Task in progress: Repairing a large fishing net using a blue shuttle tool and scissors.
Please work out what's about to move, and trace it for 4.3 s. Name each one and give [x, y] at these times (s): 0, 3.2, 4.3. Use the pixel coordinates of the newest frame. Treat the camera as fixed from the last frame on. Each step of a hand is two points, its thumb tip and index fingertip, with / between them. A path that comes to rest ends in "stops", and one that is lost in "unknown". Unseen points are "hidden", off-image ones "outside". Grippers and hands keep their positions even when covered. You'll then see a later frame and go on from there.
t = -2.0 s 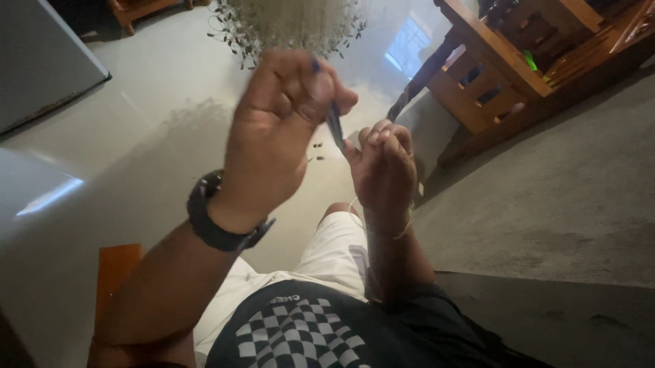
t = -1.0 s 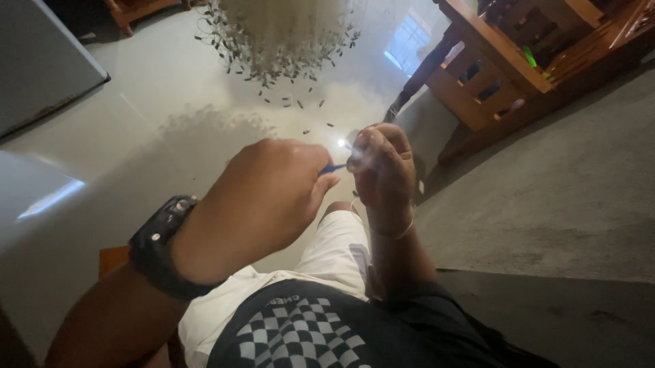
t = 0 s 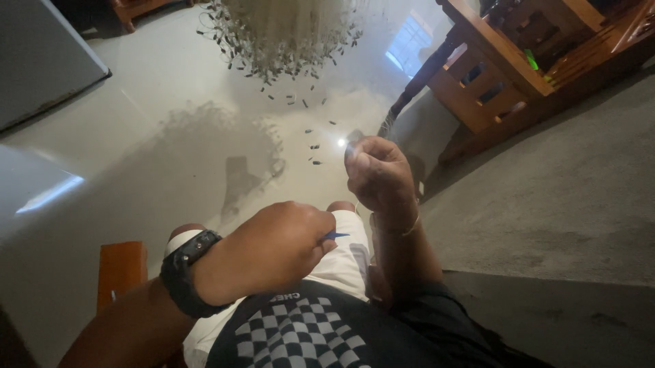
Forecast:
blue netting shuttle: [332, 236] [347, 208] hidden
blue-handled scissors: hidden [283, 290] [390, 189]
fishing net with weights: [281, 33] [280, 58] [289, 52]
left hand: [333, 244]/[314, 246] [326, 300]/[337, 280] [392, 205]/[398, 211]
right hand: [358, 159]/[353, 164] [434, 170]/[429, 169] [432, 161]/[429, 169]

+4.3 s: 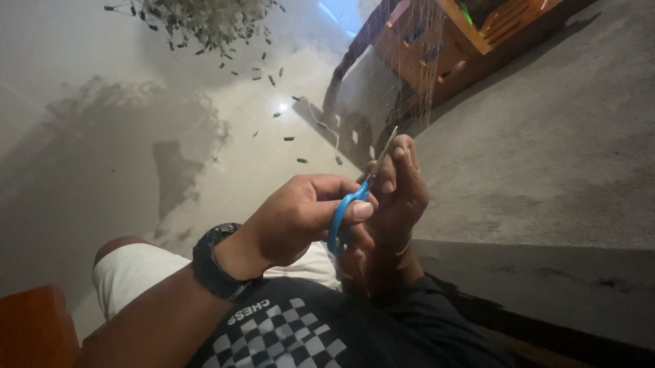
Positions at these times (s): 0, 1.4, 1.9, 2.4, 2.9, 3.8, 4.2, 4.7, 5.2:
blue netting shuttle: hidden hidden [288, 257] [216, 290] [217, 282] [211, 273] [229, 281] [130, 282] [143, 316]
blue-handled scissors: [361, 192] outside outside stops
fishing net with weights: [210, 20] [207, 55] [382, 106] [297, 160] [292, 157] [305, 159] [321, 143] [337, 123] [203, 51]
left hand: [365, 210]/[370, 211] outside/[144, 359] [298, 260]/[303, 245] [215, 313]/[222, 299] [220, 305]/[219, 289] [181, 248]/[252, 251] [197, 255]/[243, 253] [54, 314]/[109, 244] [120, 298]/[142, 322]
right hand: [401, 150]/[397, 159] [391, 160]/[393, 154] [372, 152]/[363, 155] [258, 235]/[250, 245] [252, 248]/[243, 269] [244, 245]/[238, 269] [246, 212]/[230, 232] [326, 183]/[334, 202] [330, 133]/[333, 167]

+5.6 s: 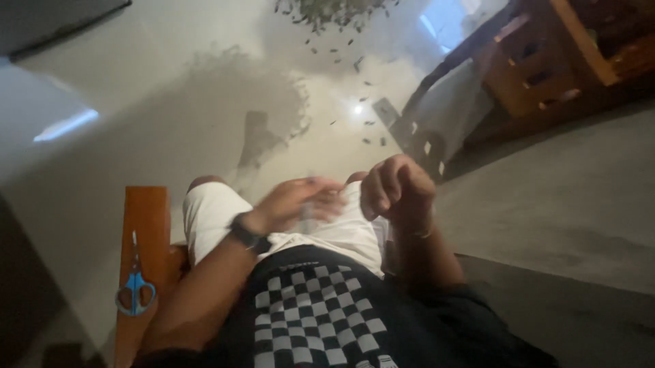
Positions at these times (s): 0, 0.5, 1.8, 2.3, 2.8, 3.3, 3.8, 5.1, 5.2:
blue netting shuttle: [308, 210] [278, 235] [262, 290] [267, 264] [268, 254] [277, 250] [269, 239] outside [440, 16]
fishing net with weights: [333, 12] outside outside outside outside outside outside outside outside
left hand: [320, 176]/[341, 182] [257, 199]/[277, 225] [259, 278]/[280, 303] [280, 257]/[295, 281] [276, 244]/[295, 267] [278, 234]/[295, 258] [275, 227]/[296, 251] [465, 51]/[438, 74] [460, 64]/[429, 86]
right hand: [412, 168]/[398, 197] [422, 141]/[401, 158] [420, 114]/[406, 107] [408, 114]/[387, 108] [390, 106]/[387, 106] [389, 111]/[381, 114] [377, 113]/[373, 119] [413, 118]/[412, 125] [422, 119]/[423, 120]

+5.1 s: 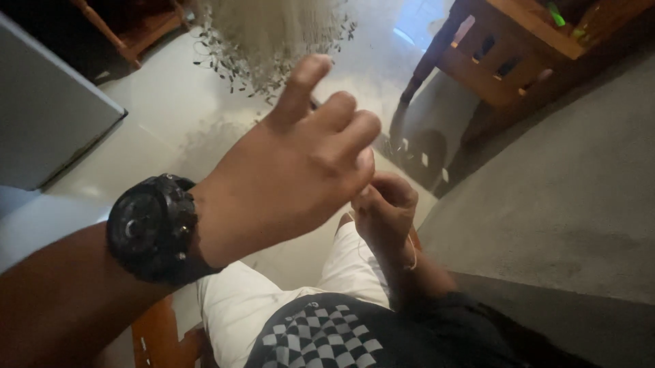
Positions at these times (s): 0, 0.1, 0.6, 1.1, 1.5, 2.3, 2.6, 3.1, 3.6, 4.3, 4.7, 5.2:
blue netting shuttle: [315, 104] [322, 123] [358, 218] [392, 311] [327, 286] [298, 279] [311, 280] [298, 278] [292, 289] [275, 295] [256, 246] [345, 86]
fishing net with weights: [274, 37] [275, 37] [281, 30] [271, 40] [256, 53] [250, 64] [251, 64] [248, 62] [257, 62] [255, 67] [252, 68] [253, 61]
left hand: [356, 144]/[342, 165] [361, 150]/[342, 173] [393, 176]/[403, 199] [394, 303]/[404, 307] [326, 289]/[332, 284] [316, 279]/[314, 285] [319, 281]/[309, 291] [311, 275]/[311, 279] [309, 286]/[310, 284] [294, 290]/[297, 290] [262, 257]/[275, 240] [375, 132]/[372, 136]
right hand: [358, 184]/[360, 190] [365, 184]/[367, 184] [369, 170]/[376, 176] [357, 150]/[368, 142] [360, 141]/[356, 145] [335, 157]/[341, 160] [327, 169]/[327, 170] [337, 148]/[335, 150] [355, 143]/[348, 151] [363, 147]/[350, 154] [366, 156]/[363, 157] [405, 167]/[395, 163]

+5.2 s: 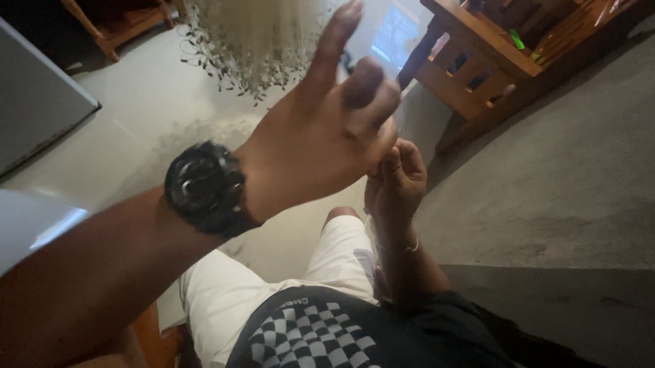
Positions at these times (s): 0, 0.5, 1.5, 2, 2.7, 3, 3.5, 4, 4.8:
blue netting shuttle: [347, 63] [385, 54] [332, 262] [297, 281] [282, 267] [254, 269] [259, 275] [259, 287] [274, 297]
fishing net with weights: [256, 43] [261, 36] [256, 39] [246, 40] [238, 39] [235, 40] [233, 41] [230, 45] [238, 49]
left hand: [373, 107]/[370, 113] [394, 123]/[383, 128] [347, 236]/[348, 239] [299, 294]/[310, 279] [284, 278]/[296, 281] [270, 269]/[270, 285] [270, 272]/[276, 273] [271, 285]/[276, 298] [282, 299]/[270, 311]
right hand: [394, 151]/[385, 148] [391, 148]/[387, 151] [374, 130]/[370, 126] [359, 129]/[351, 131] [336, 126]/[336, 135] [312, 145]/[323, 147] [312, 136]/[310, 144] [309, 145]/[305, 151] [326, 154]/[321, 162]

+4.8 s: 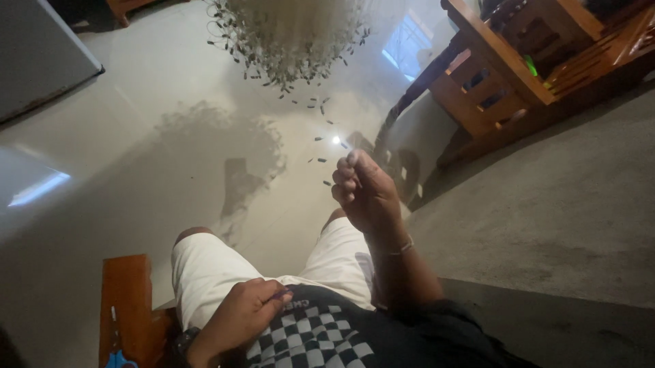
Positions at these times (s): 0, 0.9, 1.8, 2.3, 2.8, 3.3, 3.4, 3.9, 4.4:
blue netting shuttle: [280, 293] [302, 247] [268, 252] [222, 289] [227, 284] [238, 268] [245, 263] [312, 184] [365, 156]
fishing net with weights: [289, 39] [289, 42] [280, 48] [282, 49] [282, 57] [277, 52] [275, 49] [293, 41] [311, 36]
left hand: [289, 296]/[275, 307] [320, 246]/[323, 249] [288, 260]/[286, 257] [245, 297]/[243, 290] [249, 293]/[247, 287] [257, 260]/[252, 260] [262, 243]/[262, 244] [312, 196]/[326, 172] [368, 166]/[368, 145]
right hand: [358, 158]/[353, 165] [437, 169]/[439, 166] [389, 154]/[378, 151] [338, 169]/[308, 167] [326, 167]/[316, 165] [370, 157]/[367, 166] [384, 162]/[377, 167] [419, 160]/[409, 162] [418, 157]/[407, 157]

